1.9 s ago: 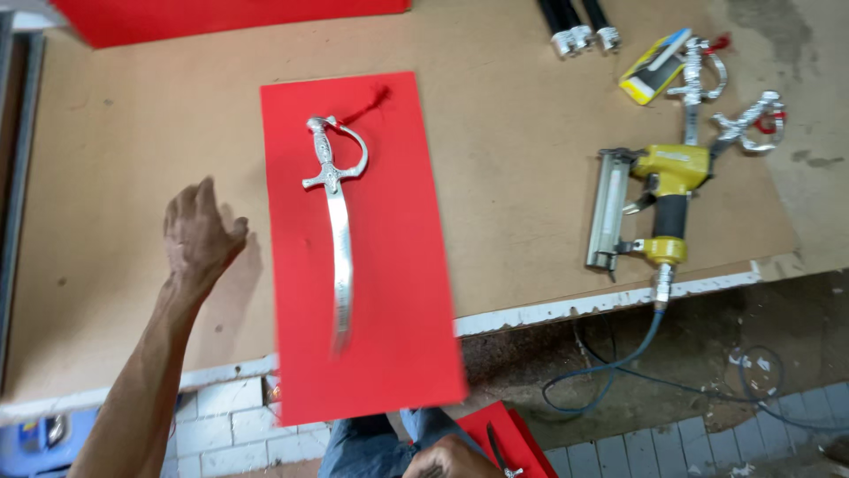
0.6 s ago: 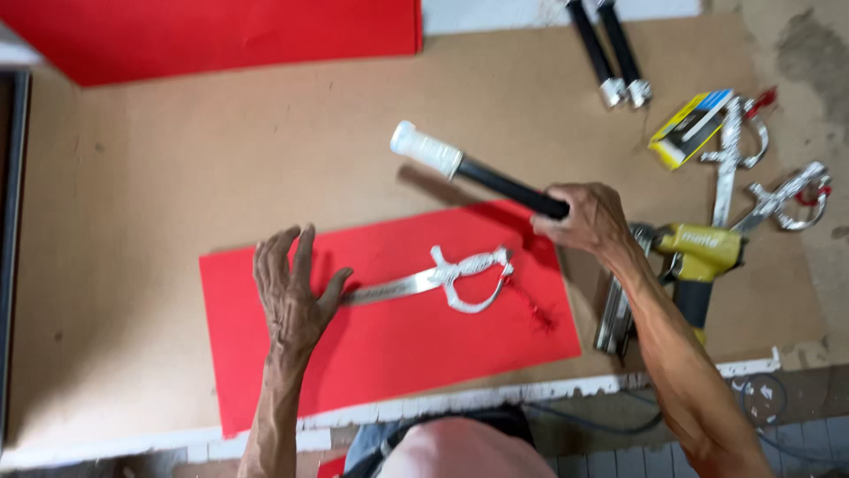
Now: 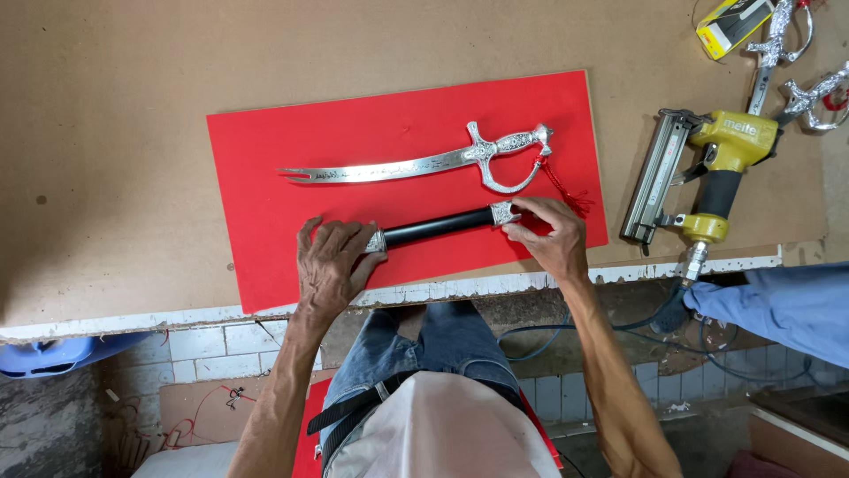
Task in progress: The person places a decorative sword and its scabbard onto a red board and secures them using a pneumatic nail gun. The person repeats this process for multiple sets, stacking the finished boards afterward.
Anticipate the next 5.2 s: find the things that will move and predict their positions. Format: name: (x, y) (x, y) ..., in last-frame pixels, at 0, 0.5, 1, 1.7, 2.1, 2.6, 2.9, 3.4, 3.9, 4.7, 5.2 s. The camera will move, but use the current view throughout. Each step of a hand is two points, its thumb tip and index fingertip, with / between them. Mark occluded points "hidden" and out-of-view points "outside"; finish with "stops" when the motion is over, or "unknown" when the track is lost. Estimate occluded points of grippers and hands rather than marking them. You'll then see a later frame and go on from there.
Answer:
red rectangular board: (409, 190) (409, 190) (409, 190) (409, 190) (409, 190) (369, 195) (421, 143) (433, 117) (423, 116) (435, 127) (423, 145)
silver decorative sword with red tassel: (418, 166) (418, 166) (418, 166) (418, 166) (418, 166) (369, 160) (421, 104) (427, 78) (413, 81) (430, 92) (419, 104)
black scabbard with silver ends: (418, 231) (399, 242) (387, 259) (392, 258) (363, 255) (366, 227) (419, 157) (431, 117) (421, 120) (439, 133) (424, 141)
yellow pneumatic nail gun: (703, 177) (703, 177) (703, 177) (703, 177) (674, 133) (772, 325) (622, 362) (429, 239) (414, 254) (395, 266) (455, 245)
left hand: (382, 259)/(370, 230) (403, 271)/(391, 235) (436, 301)/(418, 252) (414, 295)/(426, 254) (382, 292)/(392, 252) (371, 278)/(388, 224) (387, 231)/(420, 160) (411, 206)/(409, 154) (411, 212)/(400, 164) (434, 222)/(408, 175) (392, 211)/(409, 156)
right hand: (509, 229)/(518, 201) (497, 241)/(505, 208) (412, 150)/(413, 96) (475, 142)/(490, 82) (678, 144)/(701, 146) (806, 369)/(814, 341) (617, 388)/(628, 360) (444, 276)/(446, 247) (436, 282)/(436, 272) (409, 294)/(416, 296) (464, 282)/(465, 254)

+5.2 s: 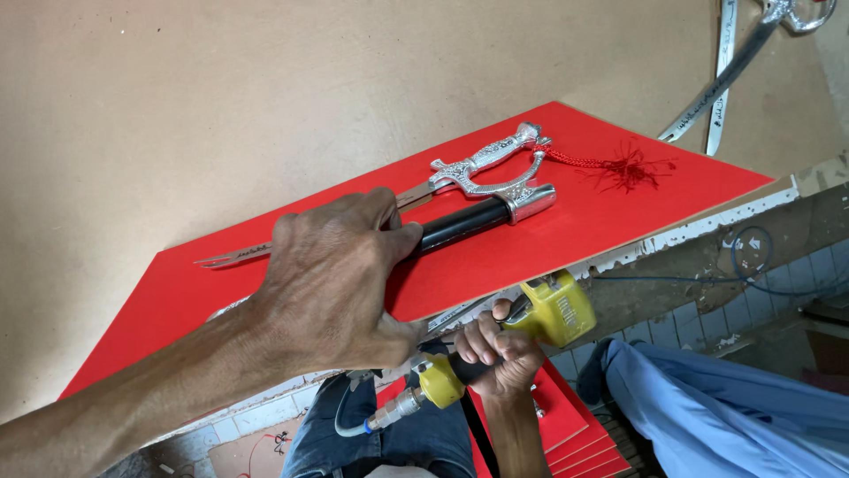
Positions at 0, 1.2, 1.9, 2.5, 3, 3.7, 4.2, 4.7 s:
red rectangular board: (418, 242) (401, 231) (496, 256) (454, 259) (335, 248) (532, 331) outside outside
silver decorative sword with red tassel: (401, 199) (397, 216) (475, 214) (434, 214) (345, 226) (531, 313) outside outside
black scabbard with silver ends: (418, 240) (418, 277) (504, 256) (466, 268) (348, 292) (506, 389) outside outside
yellow pneumatic nail gun: (484, 339) (608, 393) (434, 411) (459, 410) (709, 204) hidden hidden hidden
left hand: (397, 325)/(406, 242) (359, 353)/(346, 298) (406, 417)/(408, 278) (347, 431)/(352, 297) (282, 360)/(275, 289) (519, 315)/(521, 302) outside (465, 451)/(476, 434)
right hand: (503, 350)/(498, 316) (617, 411)/(616, 384) (460, 397)/(452, 365) (494, 403)/(482, 365) (723, 218)/(744, 211) (728, 367)/(723, 351) outside outside

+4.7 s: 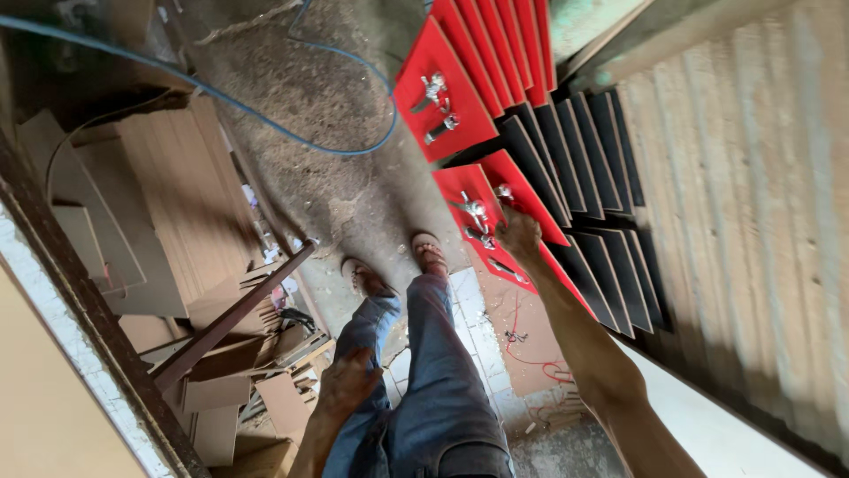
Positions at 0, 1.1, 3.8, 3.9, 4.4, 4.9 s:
left hand: (380, 371)/(369, 354) outside outside outside outside outside
right hand: (501, 219)/(502, 203) (204, 198)/(199, 174) outside outside outside outside

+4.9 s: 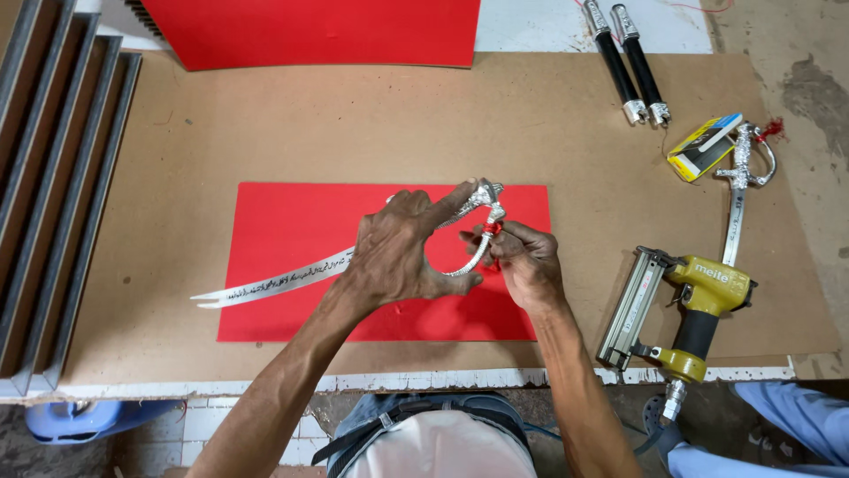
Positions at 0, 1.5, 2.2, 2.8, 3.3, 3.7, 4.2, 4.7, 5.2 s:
silver decorative sword with red tassel: (356, 258) (416, 250) (353, 242) (365, 239) (365, 236) (365, 235) (393, 235) (461, 226) (455, 241)
left hand: (467, 287)/(466, 188) (384, 336)/(365, 321) (301, 283)/(292, 264) (295, 292)/(272, 281) (285, 292)/(259, 280) (385, 291)/(361, 256) (401, 296)/(379, 259) (470, 310)/(434, 257) (432, 291)/(426, 266)
right hand: (488, 238)/(475, 233) (444, 244)/(445, 235) (476, 245)/(477, 227) (482, 253)/(486, 231) (478, 255)/(482, 232) (476, 255)/(479, 231) (415, 232)/(427, 192) (414, 208)/(433, 164) (527, 177)/(550, 145)

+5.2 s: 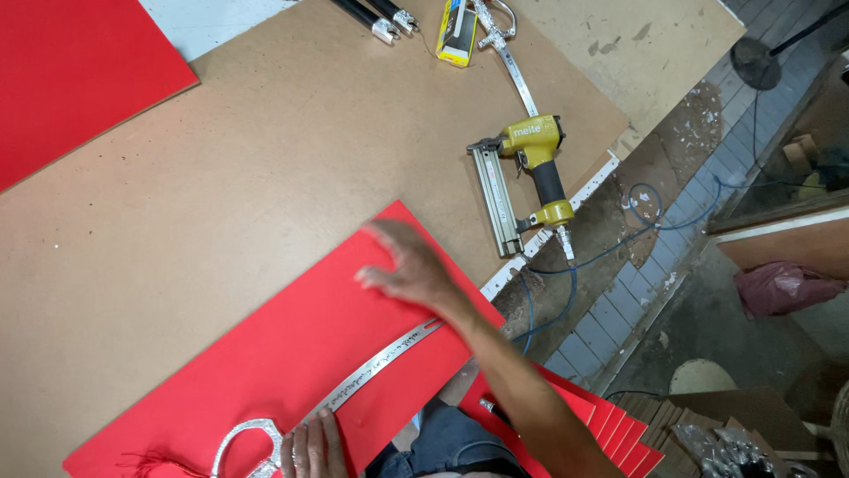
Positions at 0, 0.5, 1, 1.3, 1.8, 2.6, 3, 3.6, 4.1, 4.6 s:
yellow pneumatic nail gun: (525, 179) (468, 169) (432, 224) (451, 254) (509, 303) (336, 417) (335, 425) (330, 446) (329, 460) (426, 339)
red rectangular board: (299, 378) (299, 378) (299, 378) (299, 378) (252, 315) (275, 311) (275, 325) (263, 353) (260, 365) (237, 385)
silver decorative sword with red tassel: (332, 401) (335, 386) (355, 429) (342, 455) (229, 376) (161, 449) outside outside outside outside
left hand: (343, 435)/(322, 413) (324, 430)/(287, 403) (316, 426)/(276, 391) (310, 432)/(266, 388) (257, 444)/(208, 373) (244, 474)/(187, 393) outside/(181, 403) outside/(191, 425) outside/(199, 442) outside/(202, 434)
right hand: (373, 274)/(379, 225) (494, 178)/(513, 152) (458, 228)/(470, 202) (477, 250)/(481, 219) (517, 315)/(503, 290) (337, 437)/(318, 404) (334, 437)/(312, 407) (333, 449)/(318, 419) (348, 440)/(353, 434) (438, 314)/(430, 307)

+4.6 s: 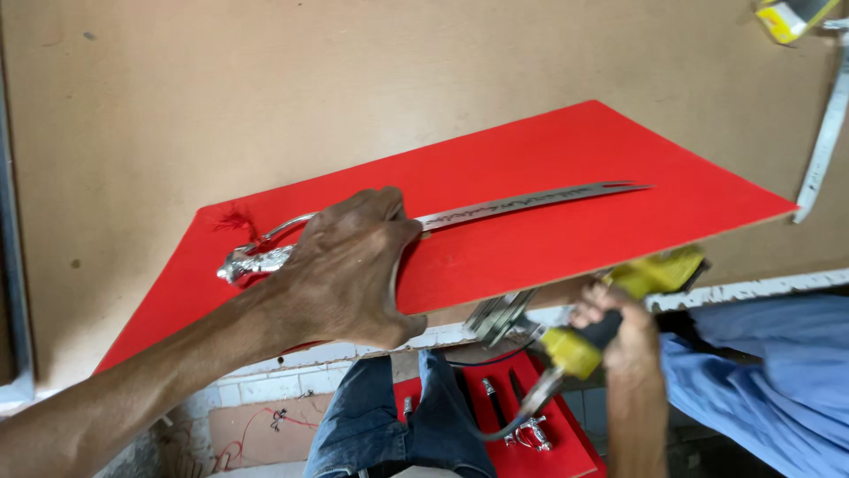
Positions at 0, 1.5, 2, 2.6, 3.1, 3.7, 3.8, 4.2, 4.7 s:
yellow pneumatic nail gun: (590, 308) (712, 177) stops
red rectangular board: (438, 226) (414, 252) (406, 230) stops
silver decorative sword with red tassel: (431, 222) (434, 207) (406, 200) stops
black scabbard with silver ends: outside outside outside (429, 243) (418, 256) (412, 273) (412, 267) (400, 253) (412, 256)
left hand: (413, 318)/(403, 241) (372, 186)/(356, 154) (366, 218)/(350, 182) (375, 276)/(349, 231) (370, 291)/(357, 261) (439, 307)/(422, 265) (439, 308)/(422, 267) (437, 306)/(422, 261) (441, 318)/(433, 272)
right hand: (604, 297)/(597, 286) (589, 190)/(592, 175) (685, 77)/(712, 66) (506, 263)/(483, 235) (496, 264)/(508, 229) (509, 252)/(519, 214) (504, 217)/(514, 185) (425, 185)/(424, 133) (522, 242)/(535, 224)

